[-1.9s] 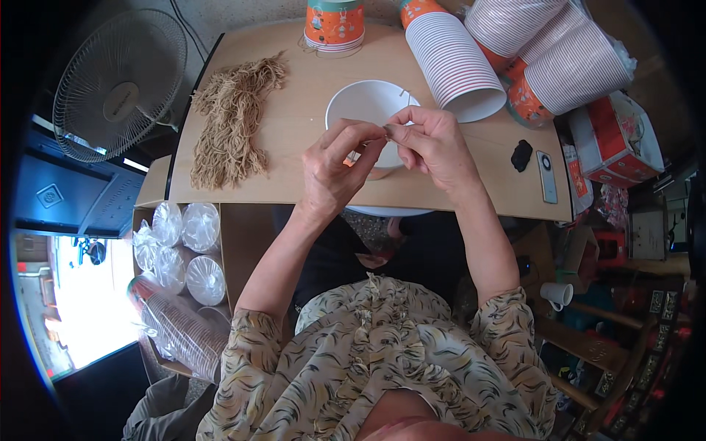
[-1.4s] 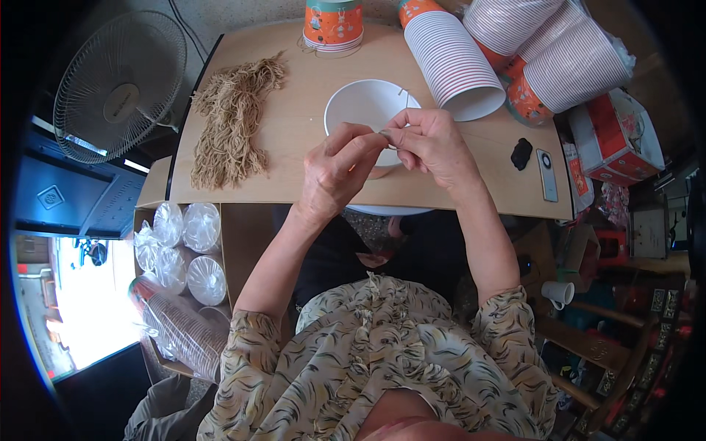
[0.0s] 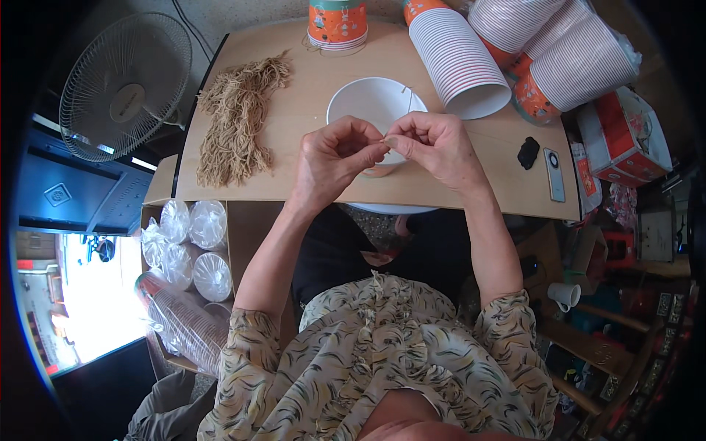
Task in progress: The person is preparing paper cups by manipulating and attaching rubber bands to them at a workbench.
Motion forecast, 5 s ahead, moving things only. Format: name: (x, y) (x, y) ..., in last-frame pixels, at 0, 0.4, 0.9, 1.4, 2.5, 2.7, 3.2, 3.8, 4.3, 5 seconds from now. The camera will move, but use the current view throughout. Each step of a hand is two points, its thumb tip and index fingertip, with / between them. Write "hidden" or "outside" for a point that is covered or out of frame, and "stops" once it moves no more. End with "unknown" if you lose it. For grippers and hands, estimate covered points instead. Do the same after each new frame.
tan twine piece: (385, 139) (385, 143) (387, 144) (385, 145) (387, 142) (389, 144) (393, 146) (391, 147) (385, 152) (389, 158)
left hand: (382, 147)/(379, 142) (383, 151)/(384, 138) (377, 148)/(381, 151) (375, 146)/(379, 151) (378, 147)/(379, 144) (380, 149)/(382, 146) (387, 159)/(388, 151) (381, 154)/(384, 157) stops
right hand: (392, 140)/(387, 134) (391, 137)/(389, 141) (390, 141)/(390, 145) (388, 144)/(388, 144) (392, 153)/(396, 149) (395, 151)/(395, 149) (398, 149)/(396, 153) (403, 141)/(395, 137) (391, 156)/(392, 154) (395, 154)/(391, 154)

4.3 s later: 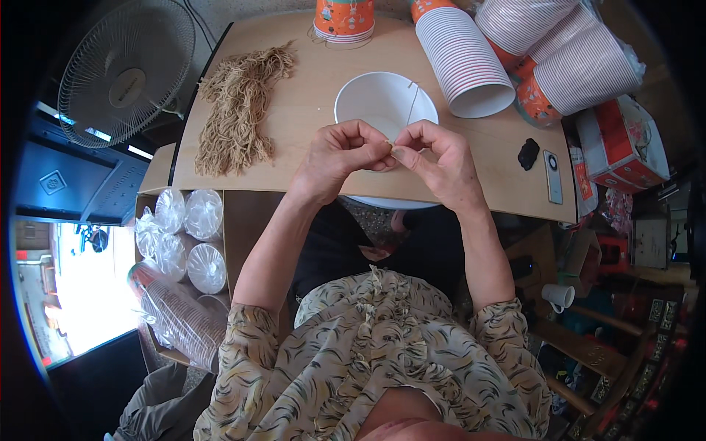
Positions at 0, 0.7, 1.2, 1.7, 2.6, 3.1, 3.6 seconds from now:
left hand: (385, 144)/(386, 146) (389, 153)/(388, 148) (390, 152)/(384, 147) (385, 149)/(390, 138) (379, 159)/(389, 122) (373, 153)/(388, 115) (392, 150)/(390, 145)
right hand: (399, 149)/(399, 147) (403, 147)/(398, 147) (408, 143)/(401, 140) (407, 143)/(401, 146) (410, 140)/(405, 146) (414, 136)/(409, 137) (417, 142)/(416, 141)

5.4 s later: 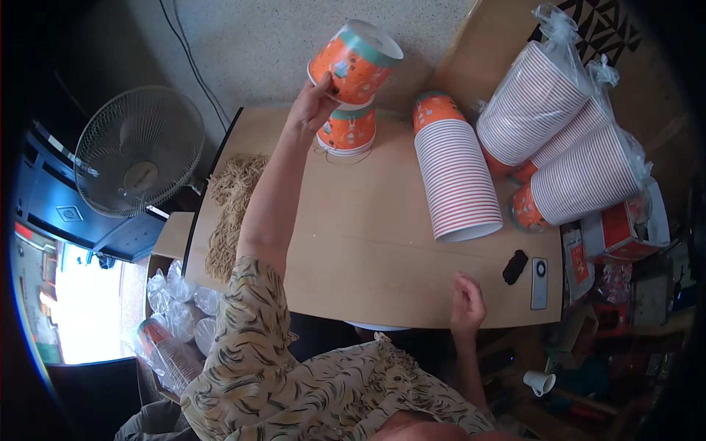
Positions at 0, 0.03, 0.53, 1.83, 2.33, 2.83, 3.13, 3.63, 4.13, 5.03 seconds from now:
orange paper cup: (354, 66) (356, 67) (355, 76) (349, 108) (347, 120) stops
orange paper cup: hidden hidden hidden hidden hidden (467, 227) (472, 228) (479, 238) (416, 275) (479, 287)
left hand: (327, 70)/(336, 63) (321, 73)/(329, 66) (322, 87)/(327, 83) (346, 99)/(341, 81) (401, 166)/(405, 144) (462, 213)/(472, 199) (466, 217)/(476, 202) (467, 213)/(474, 197) (352, 249)/(351, 242) (377, 335)/(391, 325)
right hand: (458, 289)/(460, 278) (458, 290)/(459, 281) (441, 299)/(440, 295) (439, 297)/(438, 295) (440, 297)/(440, 295) (464, 233)/(456, 227) (476, 206)/(463, 204) (488, 243)/(483, 241) (424, 315)/(422, 310) (490, 328)/(495, 319)

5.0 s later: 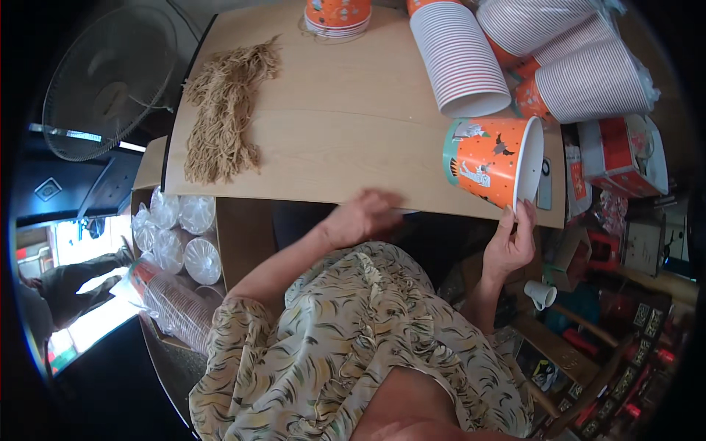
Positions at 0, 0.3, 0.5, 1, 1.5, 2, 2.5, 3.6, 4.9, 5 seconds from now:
orange paper cup: (494, 161) (490, 179) (490, 185) (483, 172) (372, 111) (369, 112) (369, 112) (369, 112) (341, 120) (336, 124)
tan twine piece: hidden hidden hidden hidden hidden hidden (290, 147) (377, 188) (493, 129) (458, 132)
left hand: (379, 224)/(394, 211) (403, 209)/(422, 194) (396, 134)/(413, 114) (401, 239)/(418, 223) (349, 230)/(358, 220) (247, 123)/(245, 126) (348, 218)/(346, 212) (370, 179)/(370, 190) (308, 124)/(310, 115) (306, 125)/(306, 116)
right hand: (508, 208)/(514, 197) (505, 225)/(512, 215) (500, 230)/(507, 219) (491, 217)/(498, 206) (376, 153)/(373, 145) (377, 206)/(374, 198) (364, 219)/(358, 203) (426, 164)/(423, 155) (529, 75)/(519, 65) (488, 71)/(481, 63)

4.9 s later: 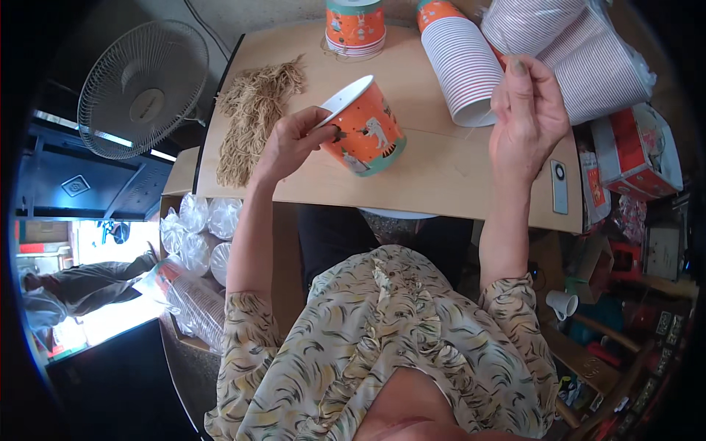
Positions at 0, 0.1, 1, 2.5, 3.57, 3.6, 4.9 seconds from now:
orange paper cup: (362, 128) (357, 132) (345, 119) (340, 127) stops
tan twine piece: (485, 119) (456, 124) (366, 132) (394, 148) (413, 147) (413, 147) (406, 145)
left hand: (332, 130)/(334, 124) (331, 131)/(330, 124) (354, 139)/(348, 132) (354, 169)/(353, 161) (406, 141)/(403, 161) (406, 141)/(403, 161) (394, 157)/(396, 153)
right hand: (509, 67)/(501, 61) (475, 70)/(470, 65) (375, 138)/(376, 140) (418, 136)/(420, 142) (427, 143)/(421, 144) (426, 144)/(420, 144) (410, 141)/(407, 143)

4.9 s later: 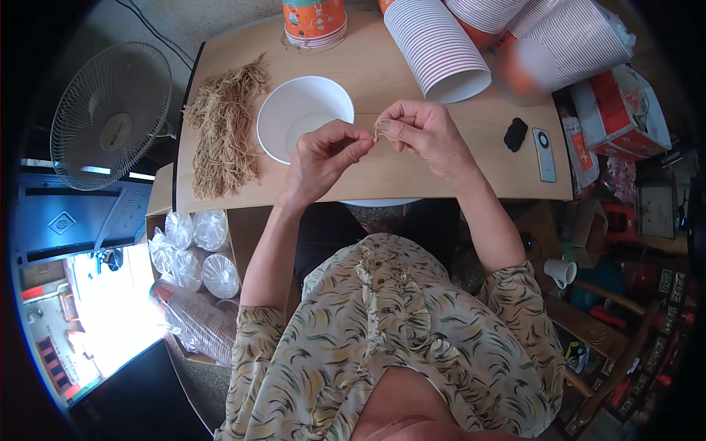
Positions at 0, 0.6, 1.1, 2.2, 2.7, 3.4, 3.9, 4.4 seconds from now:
tan twine piece: (378, 130) (367, 134) (366, 134) (361, 138) (362, 140) stops
left hand: (367, 145)/(369, 140) (364, 147)/(359, 132) (355, 144)/(355, 140) (352, 141)/(356, 142) (352, 140)/(357, 139) (354, 141)/(358, 138) (356, 143)/(356, 140) (358, 148)/(360, 144)
right hand: (381, 126)/(379, 128) (372, 131)/(372, 135) (384, 120)/(378, 125) (370, 145)/(371, 141) (371, 146)/(374, 145) (369, 144)/(373, 143) (368, 146)/(372, 146) (367, 144)/(369, 149)

